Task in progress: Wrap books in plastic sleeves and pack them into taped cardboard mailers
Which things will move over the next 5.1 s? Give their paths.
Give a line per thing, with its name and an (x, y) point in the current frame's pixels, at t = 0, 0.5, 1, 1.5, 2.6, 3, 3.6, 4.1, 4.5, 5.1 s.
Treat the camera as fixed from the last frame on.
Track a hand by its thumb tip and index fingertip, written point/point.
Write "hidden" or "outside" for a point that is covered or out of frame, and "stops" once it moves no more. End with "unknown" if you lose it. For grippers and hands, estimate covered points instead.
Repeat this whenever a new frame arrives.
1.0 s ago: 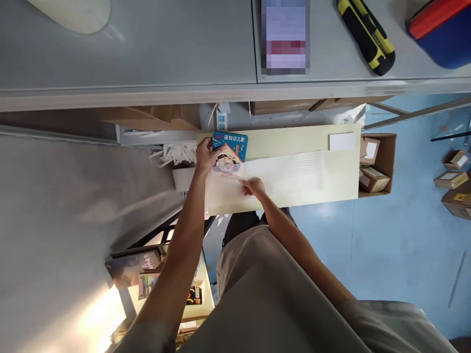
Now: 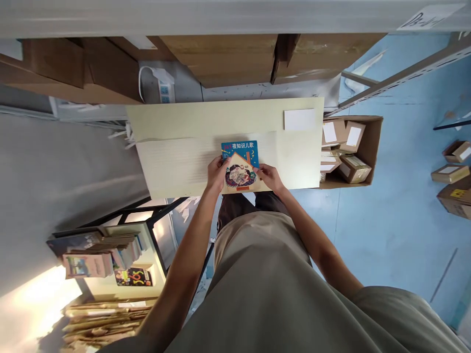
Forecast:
blue children's book: (240, 165) (236, 158) (236, 154) (236, 151) (233, 157) (229, 158) (219, 162) (209, 170) (200, 162) (199, 164)
translucent plastic sleeve sheet: (206, 163) (206, 163) (199, 162) (190, 161) (186, 160) (184, 162) (175, 164) (169, 168) (170, 161) (176, 163)
right hand: (252, 167)/(255, 174) (266, 159)/(266, 161) (269, 161)/(270, 167) (238, 166)/(236, 168) (245, 149)/(242, 153) (236, 153)/(227, 141) (219, 157)/(217, 151) (201, 162)/(204, 152) (199, 153)/(197, 145) (201, 157)/(196, 144)

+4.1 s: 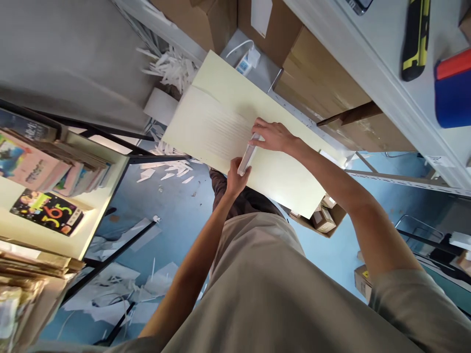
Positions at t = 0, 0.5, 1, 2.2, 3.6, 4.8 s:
blue children's book: (248, 154) (240, 142) (238, 143) (243, 145) stops
translucent plastic sleeve sheet: (213, 127) (212, 122) (218, 127) (217, 129) (208, 116) (206, 121)
yellow and black utility knife: (416, 37) (416, 37) (416, 37) (378, 94) (233, 129) (219, 153)
left hand: (250, 169)/(243, 159) (232, 158)/(231, 164) (235, 163)/(234, 174) (230, 123)/(236, 114) (220, 128)/(234, 121) (219, 130)/(234, 120)
right hand: (248, 144)/(253, 137) (243, 135)/(247, 127) (243, 139)/(246, 126) (372, 111)/(375, 100) (228, 134)/(238, 125) (218, 162)/(222, 150)

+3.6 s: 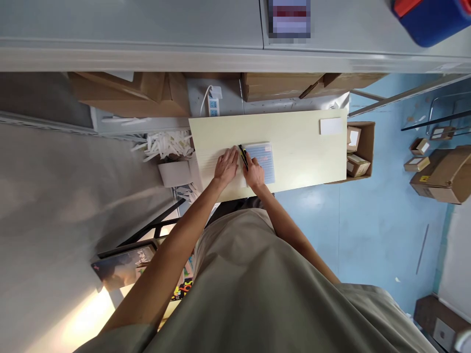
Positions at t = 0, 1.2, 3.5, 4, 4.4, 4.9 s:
blue children's book: (261, 163) (261, 163) (264, 163) (270, 163) (302, 154) (323, 155)
translucent plastic sleeve sheet: (227, 166) (228, 171) (230, 172) (230, 172) (242, 169) (297, 149)
yellow and black utility knife: (245, 158) (250, 182) outside stops
left hand: (236, 165)/(240, 150) (236, 165)/(239, 149) (256, 172)/(250, 163) (268, 168)/(261, 163) (269, 149)/(267, 147) (316, 163)/(301, 155)
right hand: (246, 165)/(246, 152) (255, 189)/(249, 178) (271, 166)/(271, 164) (268, 164)/(274, 165) (306, 158)/(296, 154) (328, 158)/(309, 151)

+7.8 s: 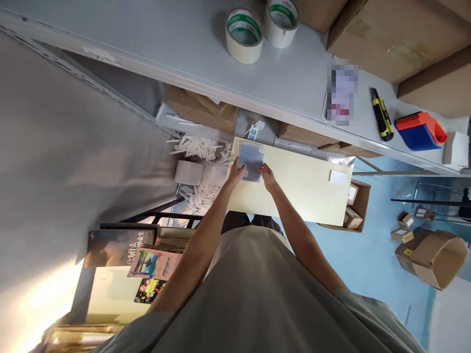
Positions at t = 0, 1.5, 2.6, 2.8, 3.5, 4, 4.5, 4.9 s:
cardboard mailer box: hidden outside outside outside (297, 257) (303, 211) (305, 193) (305, 193)
left hand: (250, 164)/(244, 155) outside outside outside (276, 273)/(261, 255) (282, 216)/(273, 204) (280, 194)/(277, 189) (288, 192)/(276, 186)
right hand: (254, 165)/(255, 163) outside outside outside/(214, 346) (335, 263)/(325, 248) (332, 216)/(327, 202) (326, 200)/(316, 189) (324, 195)/(318, 187)

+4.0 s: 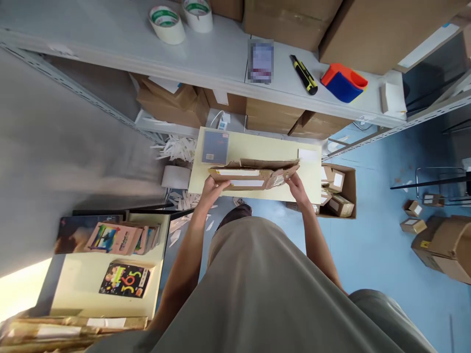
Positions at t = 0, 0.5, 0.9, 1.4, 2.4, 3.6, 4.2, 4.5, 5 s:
cardboard mailer box: (254, 176) (257, 161) (258, 161) (259, 157) (258, 157) (259, 157) (260, 157) (250, 147) (250, 147)
left hand: (231, 180)/(226, 174) (230, 162)/(233, 163) (240, 161)/(234, 160) (239, 167)/(239, 165) (239, 160)/(239, 158) (239, 158)/(238, 159) (240, 158)/(240, 159) (270, 129)/(278, 127) (308, 102)/(314, 97)
right hand: (284, 177)/(282, 168) (280, 165)/(275, 161) (275, 160)/(277, 160) (278, 163)/(275, 167) (278, 161)/(277, 163) (280, 161)/(277, 163) (281, 161)/(277, 163) (320, 119)/(320, 114) (335, 86)/(340, 89)

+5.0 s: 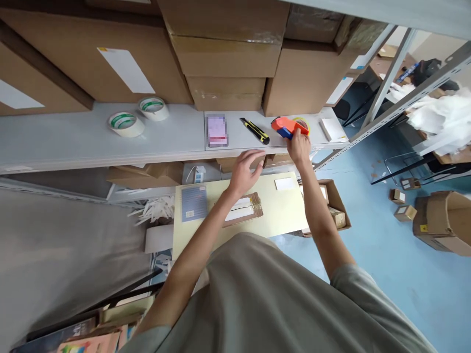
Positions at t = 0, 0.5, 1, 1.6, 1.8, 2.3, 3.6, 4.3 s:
orange and blue tape dispenser: (290, 128) (239, 198) (229, 212) (236, 216) (253, 208) (234, 207) (227, 215) (252, 208)
left hand: (262, 161)/(267, 155) (232, 216)/(232, 215) (206, 204)/(216, 204) (220, 210)/(224, 214) (204, 213)/(208, 216) (208, 212)/(210, 217) unknown
right hand: (284, 133)/(290, 133) (233, 210)/(236, 202) (232, 221)/(239, 216) (233, 220)/(247, 217) (246, 213)/(263, 210) (225, 210)/(247, 209) (218, 218)/(244, 215) (248, 212)/(262, 208)

